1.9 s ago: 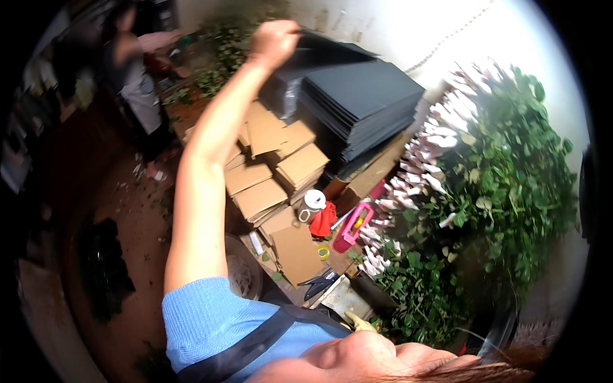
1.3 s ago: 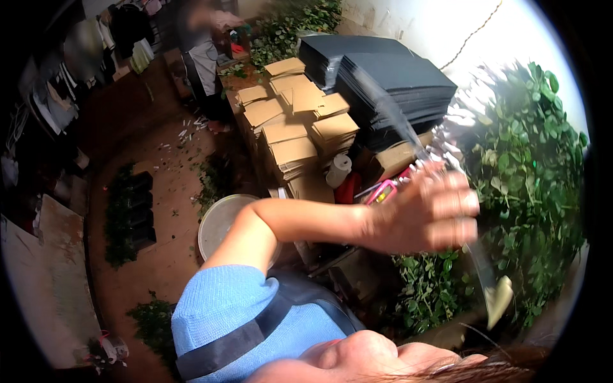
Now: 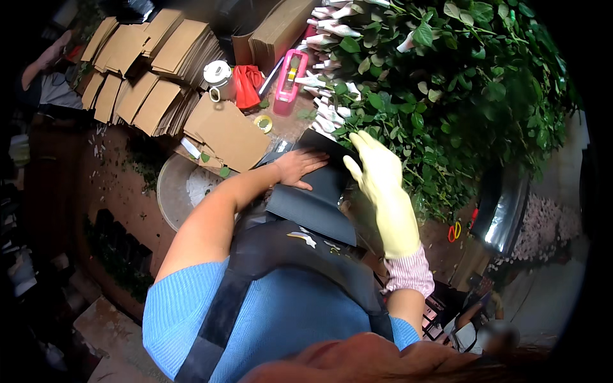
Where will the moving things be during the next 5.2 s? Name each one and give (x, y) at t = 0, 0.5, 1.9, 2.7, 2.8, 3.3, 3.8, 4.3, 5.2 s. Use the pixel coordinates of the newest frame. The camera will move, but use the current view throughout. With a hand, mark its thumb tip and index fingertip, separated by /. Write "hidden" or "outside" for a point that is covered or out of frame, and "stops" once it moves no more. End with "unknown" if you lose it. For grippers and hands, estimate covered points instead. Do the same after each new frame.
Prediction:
black corrugated wrapping sheet: (321, 187) (320, 183) (320, 165) (326, 165) (327, 165) (334, 171) stops
small brown cardboard piece: (235, 137) (235, 137) (230, 137) (238, 134) (240, 132) (278, 158) (318, 174) (308, 169) (312, 175)
left hand: (311, 189)/(326, 160) (311, 189)/(325, 158) (266, 164)/(268, 149) (244, 135)/(237, 133) (239, 127)/(234, 124) (251, 138)/(254, 139) (250, 129)/(245, 116) (295, 180)/(303, 173) (287, 184)/(297, 170)
right hand: (352, 154)/(356, 134) (337, 159)/(344, 131) (286, 169)/(278, 145) (308, 184)/(308, 163) (297, 177)/(302, 157) (286, 162)/(288, 168) (322, 175)/(323, 178) (312, 172)/(312, 175) (404, 192)/(402, 183)

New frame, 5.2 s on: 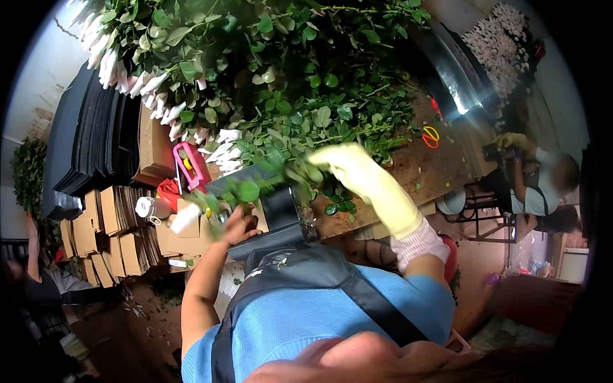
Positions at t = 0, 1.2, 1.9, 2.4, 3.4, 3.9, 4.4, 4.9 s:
small brown cardboard piece: (257, 216) (252, 204) stops
long-stemmed pink rose: (273, 179) (313, 212) stops
long-stemmed pink rose: hidden hidden (299, 84) (308, 116) (323, 195) (311, 203) stops
left hand: (257, 234)/(255, 218) (256, 237)/(261, 228) (256, 234)/(261, 224) (261, 232)/(261, 224) (264, 230)/(253, 202) (259, 226)/(258, 219) stops
right hand: (327, 164)/(317, 160) (303, 143)/(292, 123) (304, 86)/(303, 80) (315, 115)/(311, 112) (309, 195)/(306, 194) (308, 167)/(301, 152) (315, 164)/(304, 154) (315, 115)/(310, 105)

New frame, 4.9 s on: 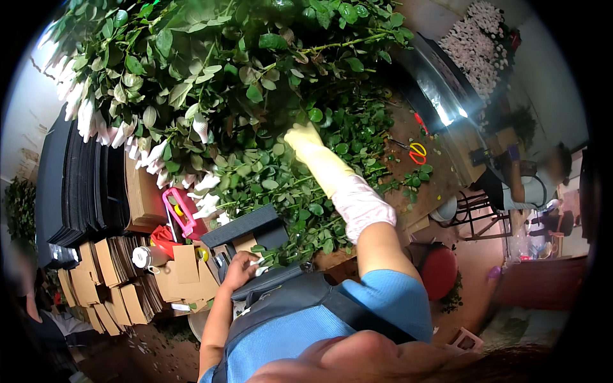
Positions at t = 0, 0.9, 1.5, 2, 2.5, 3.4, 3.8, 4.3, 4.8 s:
long-stemmed pink rose: hidden hidden (281, 174) (276, 184) (317, 228) (306, 236) stops
long-stemmed pink rose: hidden hidden hidden hidden hidden (292, 161) (273, 142) (318, 218) (309, 226)
left hand: (257, 266)/(256, 260) (262, 262)/(260, 255) (260, 259)/(258, 256) (260, 258)/(257, 255) (263, 258)/(249, 237) (263, 260)/(256, 244) (258, 252)/(255, 246) (255, 252)/(237, 236) (253, 256)/(246, 243)
right hand: (300, 148)/(294, 138) (266, 160)/(258, 143) (283, 172)/(278, 169) (263, 189)/(257, 186) (311, 232)/(312, 227) (300, 166)/(294, 154) (322, 132)/(294, 120) (333, 223)/(320, 216) (304, 171)/(298, 164)

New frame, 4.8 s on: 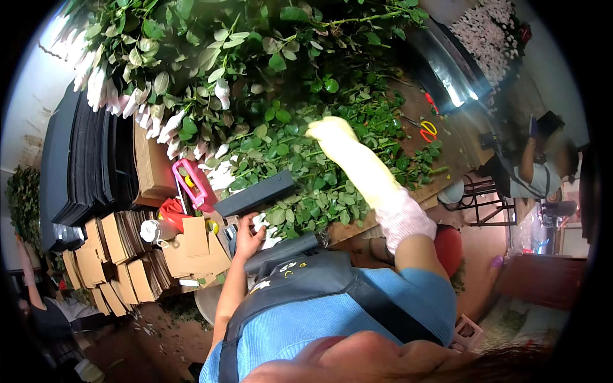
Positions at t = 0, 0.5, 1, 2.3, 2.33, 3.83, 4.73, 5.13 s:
long-stemmed pink rose: hidden (311, 112) (306, 103) (326, 186) (327, 186) (316, 191) stops
bunch of white bud net sleeves: hidden hidden hidden (268, 221) (268, 221) (233, 239) (244, 247) (255, 255)
left hand: (263, 229)/(256, 216) (262, 229)/(254, 216) (263, 226)/(255, 212) (259, 211)/(257, 211) (258, 209)/(257, 211) (241, 239)/(241, 240) (255, 247)/(248, 250) (266, 246)/(265, 247)
right hand: (315, 141)/(309, 135) (290, 107)/(290, 108) (322, 83)/(320, 68) (277, 209)/(277, 194) (277, 209)/(278, 194) (287, 222)/(281, 206) (275, 234)/(269, 220) (292, 238)/(289, 236)

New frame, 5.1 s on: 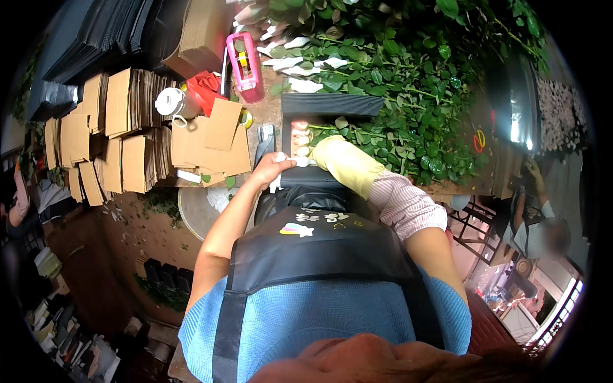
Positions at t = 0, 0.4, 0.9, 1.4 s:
bunch of white bud net sleeves: (279, 167) (218, 206) hidden hidden
left hand: (295, 162)/(293, 163) (234, 198)/(229, 196) (305, 166)/(293, 132) (303, 166)/(293, 132)

